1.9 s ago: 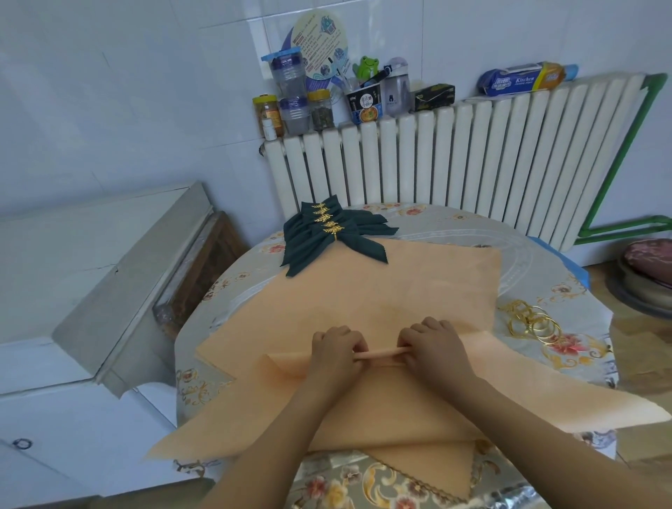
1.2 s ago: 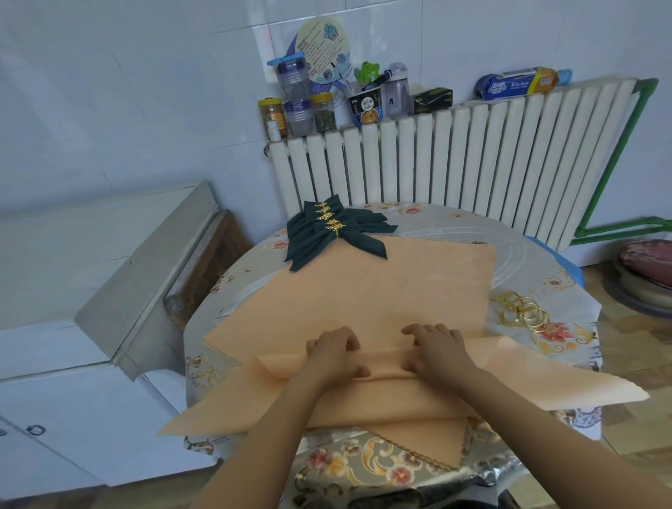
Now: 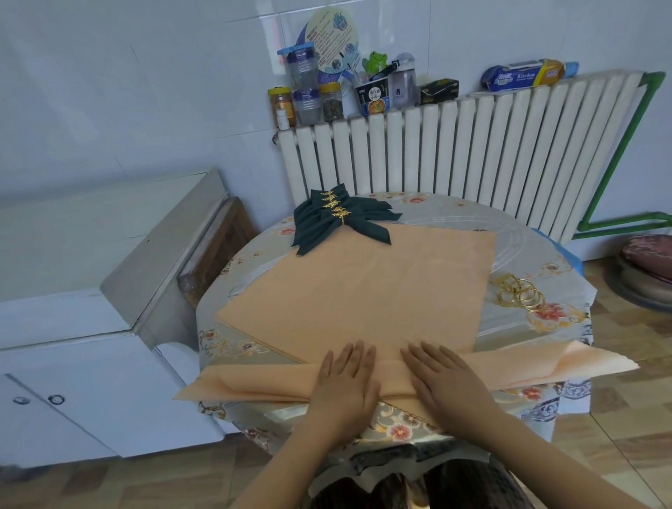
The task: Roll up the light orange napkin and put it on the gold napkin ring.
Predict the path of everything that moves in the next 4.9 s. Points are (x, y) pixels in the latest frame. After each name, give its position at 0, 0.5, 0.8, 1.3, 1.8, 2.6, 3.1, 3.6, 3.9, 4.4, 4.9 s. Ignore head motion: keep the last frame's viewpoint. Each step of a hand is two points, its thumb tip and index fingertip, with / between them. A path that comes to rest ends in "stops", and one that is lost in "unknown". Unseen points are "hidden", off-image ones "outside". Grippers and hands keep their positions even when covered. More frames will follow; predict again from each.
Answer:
light orange napkin: (391, 378) (349, 378) (342, 378) (341, 379) (357, 384) (361, 397) (381, 398) (395, 390) (398, 387) (397, 394) (385, 404)
left hand: (375, 374)/(370, 339) (335, 376)/(339, 353) (336, 380)/(326, 356) (337, 384)/(315, 366) (355, 402)/(346, 400) (343, 389)/(353, 366) (370, 394)/(373, 355) (377, 392)/(377, 357) (379, 394)/(378, 355) (379, 379)/(374, 366) (373, 404)/(370, 376)
right hand: (411, 364)/(406, 370) (354, 380)/(352, 368) (345, 383)/(345, 366) (348, 385)/(347, 367) (358, 369)/(350, 368) (355, 393)/(364, 388) (370, 378)/(376, 376) (413, 360)/(420, 347) (422, 369)/(432, 353) (400, 358)/(401, 367) (403, 378)/(393, 365)

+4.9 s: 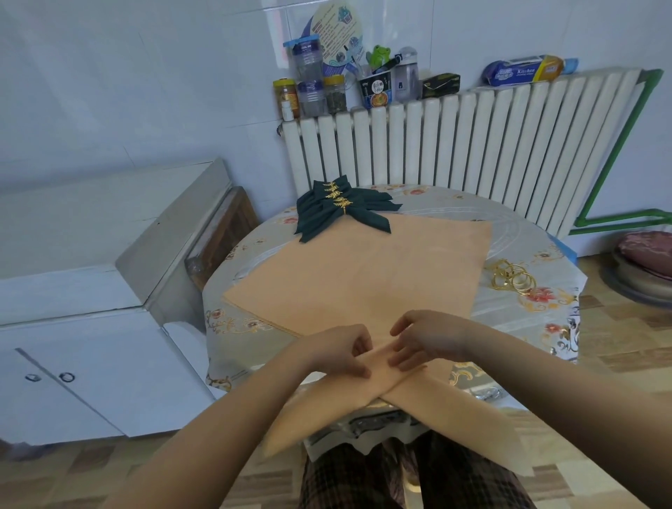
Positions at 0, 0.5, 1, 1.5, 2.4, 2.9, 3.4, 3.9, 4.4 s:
light orange napkin: (382, 374) (377, 370) (377, 352) (387, 349) (385, 349) (391, 343) (393, 339) (435, 304) (437, 298)
left hand: (371, 374)/(369, 350) (388, 385)/(376, 340) (379, 356)/(375, 324) (389, 347)/(385, 314) (383, 347)/(385, 316) (386, 353)/(387, 330) (385, 333)/(393, 324) (409, 302)/(416, 296) (410, 300)/(418, 293)
right hand: (399, 349)/(390, 340) (385, 388)/(384, 370) (394, 349)/(382, 332) (392, 346)/(383, 343) (394, 358)/(388, 350) (394, 341)/(399, 344) (404, 335)/(398, 332) (488, 284)/(489, 276) (492, 269)/(505, 255)

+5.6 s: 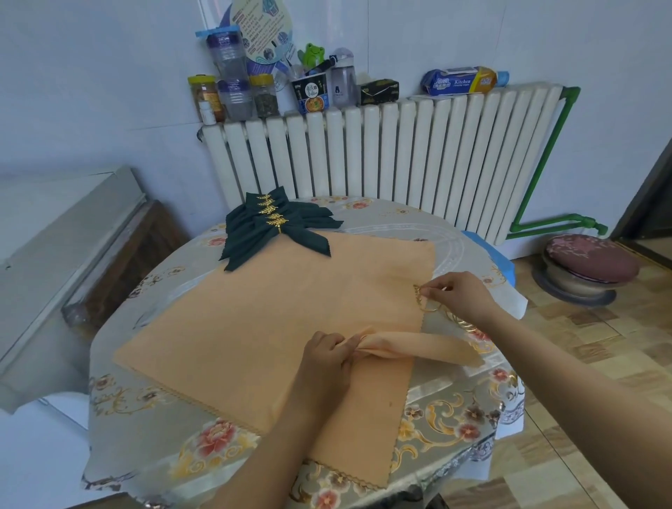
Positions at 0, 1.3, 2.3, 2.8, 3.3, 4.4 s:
light orange napkin: (376, 344) (369, 341) (371, 342) (368, 342) (369, 341) (339, 347)
gold leaf napkin ring: (424, 297) (372, 298) (371, 304) (364, 304) (412, 309) (412, 335)
left hand: (349, 350)/(358, 336) (348, 349)/(359, 336) (349, 350)/(358, 335) (347, 350)/(359, 332) (346, 349)/(355, 335) (298, 350)/(305, 337)
right hand: (418, 288)/(416, 288) (367, 283)/(372, 284) (396, 284)/(367, 280) (354, 314)/(373, 315) (406, 322)/(408, 299) (405, 356)/(397, 323)

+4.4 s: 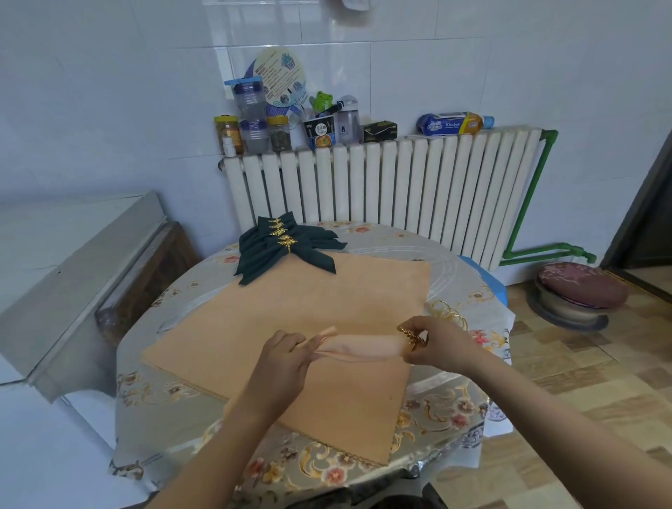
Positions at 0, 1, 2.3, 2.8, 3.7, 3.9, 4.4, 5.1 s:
light orange napkin: (346, 346) (339, 358) (345, 386) (359, 388) (362, 392) (349, 394) (322, 396) (320, 402)
gold leaf napkin ring: (411, 337) (364, 356) (357, 374) (351, 381) (342, 387) (328, 388) stops
left hand: (311, 348)/(317, 338) (321, 363)/(330, 351) (340, 374)/(354, 368) (357, 399)/(354, 368) (354, 400)/(352, 375) (337, 401)/(337, 375) (304, 387)/(318, 376) (311, 392)/(310, 393)
right hand: (405, 354)/(397, 327) (349, 369)/(354, 338) (354, 389)/(354, 361) (354, 398)/(353, 372) (360, 395)/(365, 378) (359, 395)/(365, 378) (329, 396)/(325, 367) (327, 393)/(320, 368)

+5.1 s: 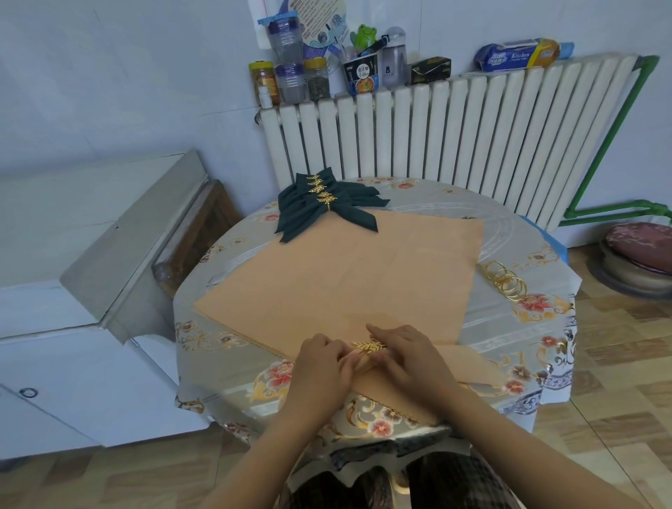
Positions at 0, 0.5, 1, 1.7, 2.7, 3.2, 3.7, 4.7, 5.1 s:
light orange napkin: (365, 359) (359, 370) (368, 372) (384, 373) (381, 373) (369, 369) (378, 300) (376, 163) (373, 177)
gold leaf napkin ring: (369, 346) (364, 354) (374, 349) (376, 349) (371, 354) (365, 353) (379, 287) (385, 152) (377, 167)
left hand: (356, 349)/(354, 350) (363, 363)/(353, 390) (379, 367)/(374, 322) (376, 360)/(374, 329) (365, 357)/(374, 326) (328, 349)/(325, 350) (350, 294)/(346, 269) (369, 160)/(366, 158) (366, 172)/(361, 166)
right hand: (372, 351)/(364, 327) (370, 354)/(361, 338) (387, 335)/(395, 308) (401, 342)/(410, 322) (399, 344)/(391, 325) (399, 343)/(397, 342) (413, 274)/(402, 265) (390, 151)/(399, 143) (383, 169)/(389, 165)

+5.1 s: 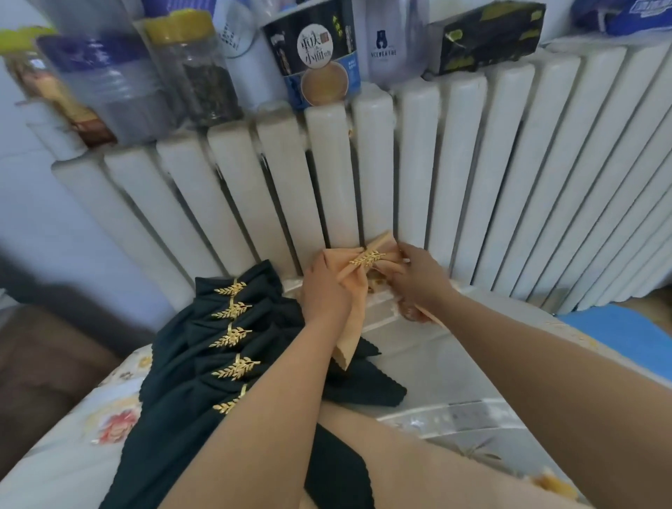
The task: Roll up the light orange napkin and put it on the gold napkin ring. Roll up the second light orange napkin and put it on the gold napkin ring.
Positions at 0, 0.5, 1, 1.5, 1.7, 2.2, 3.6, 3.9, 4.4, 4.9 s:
light orange napkin: (359, 277) (357, 279) (368, 291) stops
gold leaf napkin ring: (366, 257) (365, 261) (366, 276) stops
light orange napkin: (420, 477) (420, 477) (420, 477) (420, 477) (420, 477) (355, 500) outside outside outside outside
dark green napkin bow with gold ring: (233, 406) (233, 406) (233, 406) (233, 406) (233, 406) (233, 406) (233, 406) (233, 406) (233, 406) (231, 475)
dark green napkin bow with gold ring: (236, 368) (236, 368) (236, 368) (236, 368) (236, 368) (236, 368) (236, 368) (236, 368) (236, 368) (219, 425)
left hand: (344, 273)/(334, 254) (336, 280)/(316, 255) (344, 389)/(322, 325) unknown
right hand: (380, 264)/(391, 245) (388, 282)/(402, 250) (407, 380)/(418, 314) unknown

